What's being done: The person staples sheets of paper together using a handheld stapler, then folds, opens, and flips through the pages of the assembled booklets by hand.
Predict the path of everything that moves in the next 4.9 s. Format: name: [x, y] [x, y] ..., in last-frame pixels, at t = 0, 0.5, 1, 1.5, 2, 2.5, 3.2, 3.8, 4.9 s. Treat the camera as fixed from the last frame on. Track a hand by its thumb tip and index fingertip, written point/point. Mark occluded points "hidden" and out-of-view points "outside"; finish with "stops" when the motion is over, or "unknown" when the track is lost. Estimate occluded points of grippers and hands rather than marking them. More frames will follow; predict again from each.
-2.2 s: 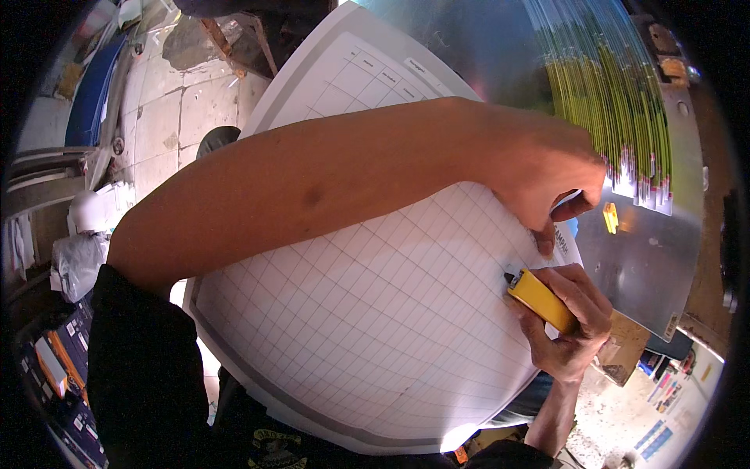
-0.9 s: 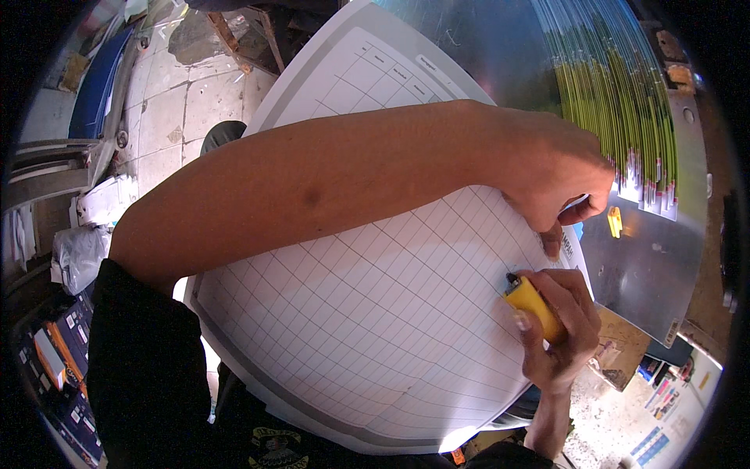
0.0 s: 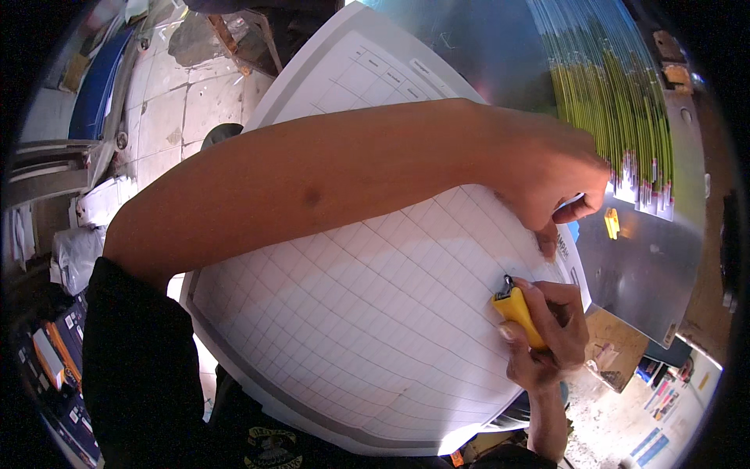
yellow handheld stapler: [519, 314] [534, 317] [601, 291] [605, 280] [550, 290] [482, 379] [458, 384] [465, 385] [478, 384]
unfolded booklet with ledger pages and green-blue cover: [381, 260] [383, 258] [414, 263] [445, 263] [455, 291] [410, 270] [370, 261] [374, 259] [380, 258]
left hand: [543, 253]/[556, 217] [536, 252]/[548, 216] [545, 199]/[546, 176] [333, 413]/[406, 359] [328, 438]/[415, 335] [414, 394]/[475, 281] [428, 391]/[475, 284] [439, 396]/[477, 288] [450, 381]/[495, 271]
right hand: [494, 320]/[517, 284] [492, 327]/[524, 289] [621, 288]/[588, 252] [588, 280]/[588, 255] [534, 300]/[546, 276] [462, 384]/[486, 354] [446, 386]/[462, 357] [448, 387]/[463, 358] [461, 394]/[475, 356]

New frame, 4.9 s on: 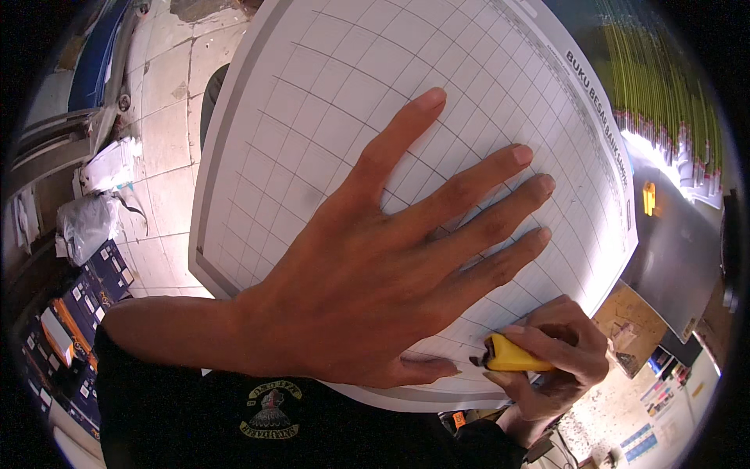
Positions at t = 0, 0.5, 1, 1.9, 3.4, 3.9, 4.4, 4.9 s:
yellow handheld stapler: [516, 354] [512, 337] [564, 302] [498, 363] [492, 363] [478, 365] [490, 366] [522, 372]
unfolded booklet with ledger pages and green-blue cover: [416, 199] [417, 198] [419, 198] [407, 207] [403, 207] [406, 202] [406, 205] [409, 209]
left hand: [487, 349]/[547, 225] [476, 349]/[544, 225] [430, 318]/[507, 222] [493, 351]/[558, 218] [476, 379]/[527, 241] [451, 358]/[511, 236] [430, 346]/[522, 235] [435, 384]/[532, 236]
right hand: [495, 364]/[518, 322] [481, 352]/[514, 309] [533, 311]/[555, 267] [493, 366]/[506, 336] [467, 370]/[496, 333] [457, 377]/[481, 349] [458, 384]/[459, 363] [513, 378]/[529, 340]

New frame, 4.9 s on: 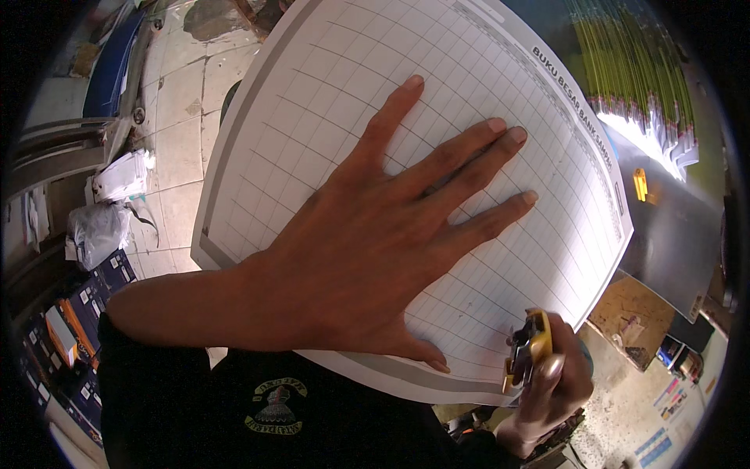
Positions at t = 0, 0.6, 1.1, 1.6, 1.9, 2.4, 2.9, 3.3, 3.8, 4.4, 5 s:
yellow handheld stapler: [527, 348] [516, 323] [503, 324] [503, 323] [500, 323] [550, 314] [597, 303] [646, 370] [675, 360] [692, 353] [676, 375]
unfolded booklet with ledger pages and green-blue cover: [410, 193] [411, 196] hidden hidden hidden [412, 196] [438, 207] [503, 228] hidden [437, 179] [484, 236]
right hand: [519, 353]/[532, 318] [495, 326]/[517, 296] [492, 330]/[515, 303] [485, 339]/[509, 306] [478, 345]/[504, 307] [556, 317]/[561, 273] [627, 291]/[619, 239] [664, 357]/[653, 346] [693, 379]/[680, 376] [699, 336]/[699, 335] [700, 368]/[699, 368]

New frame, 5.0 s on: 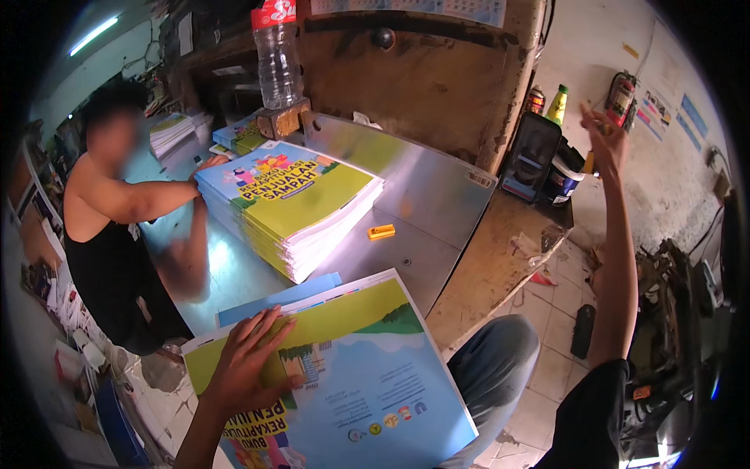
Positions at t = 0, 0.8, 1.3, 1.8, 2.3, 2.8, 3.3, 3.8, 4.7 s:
yellow handheld stapler: [592, 152] [570, 188] [555, 202] [559, 199] [562, 200] [578, 169] [579, 154] [591, 162] [588, 165]
left hand: [301, 379]/[288, 323] [319, 388]/[288, 325] stops
right hand: [582, 113]/[585, 112] [561, 176]/[555, 153] [557, 197]/[544, 149] [557, 194]/[544, 146] [561, 194]/[548, 147] [556, 137]/[561, 128] [549, 115]/[554, 119] [556, 140]/[553, 119] [554, 144]/[553, 119]

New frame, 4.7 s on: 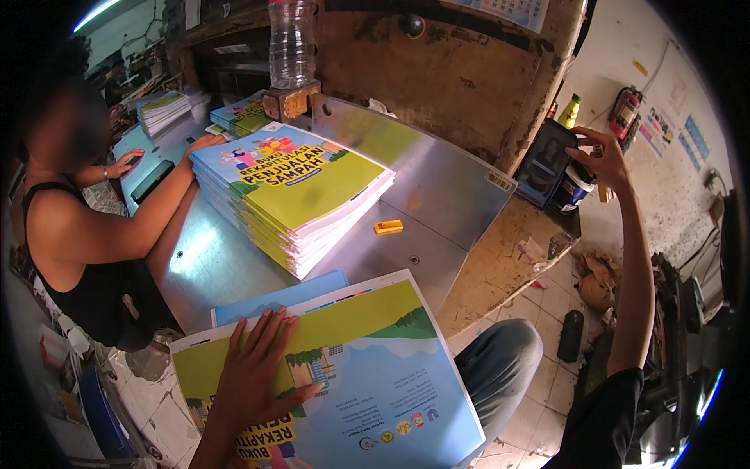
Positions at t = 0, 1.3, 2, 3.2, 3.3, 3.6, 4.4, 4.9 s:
yellow handheld stapler: [601, 178] [600, 181] [599, 179] [599, 183] [598, 183] [599, 184] [467, 310] [351, 346]
unfolded booklet with ledger pages and green-blue cover: [321, 383] [321, 383] [321, 383] [321, 383] [321, 383] [321, 383] [321, 383] [293, 405]
right hand: [570, 153]/[571, 129] [571, 144]/[571, 132] [577, 140]/[576, 132] [568, 154]/[573, 133] [569, 153]/[575, 129] [565, 154]/[572, 130] [474, 332]/[447, 311] [345, 363]/[310, 347]

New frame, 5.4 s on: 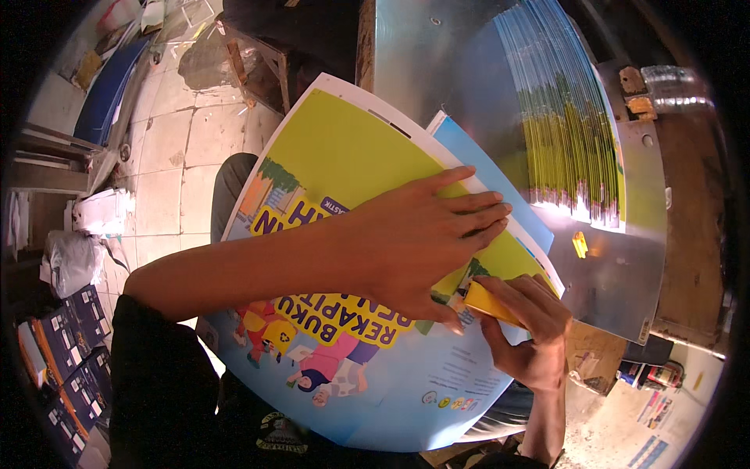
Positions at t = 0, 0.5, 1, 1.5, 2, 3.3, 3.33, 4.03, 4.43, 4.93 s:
yellow handheld stapler: [495, 303] [495, 299] [565, 265] stops
unfolded booklet with ledger pages and green-blue cover: [381, 276] [380, 278] [421, 300] [439, 298] [439, 298] [426, 306] [427, 304] [414, 283] stops
left hand: [455, 318]/[500, 220] [454, 316]/[500, 218] [427, 302]/[481, 252] [426, 279]/[467, 258] [408, 275]/[459, 251] [438, 275]/[479, 245] [440, 279]/[480, 248] [447, 292]/[501, 277] [424, 283]/[451, 254] [452, 263]/[478, 251]
right hand: [485, 314]/[483, 276] [474, 307]/[482, 276] [557, 270]/[568, 249] [662, 369]/[663, 366] [660, 357]/[664, 354] [595, 332]/[608, 314] [571, 326]/[584, 308] [464, 331]/[485, 296] [464, 325]/[489, 292] [466, 329]/[491, 296]

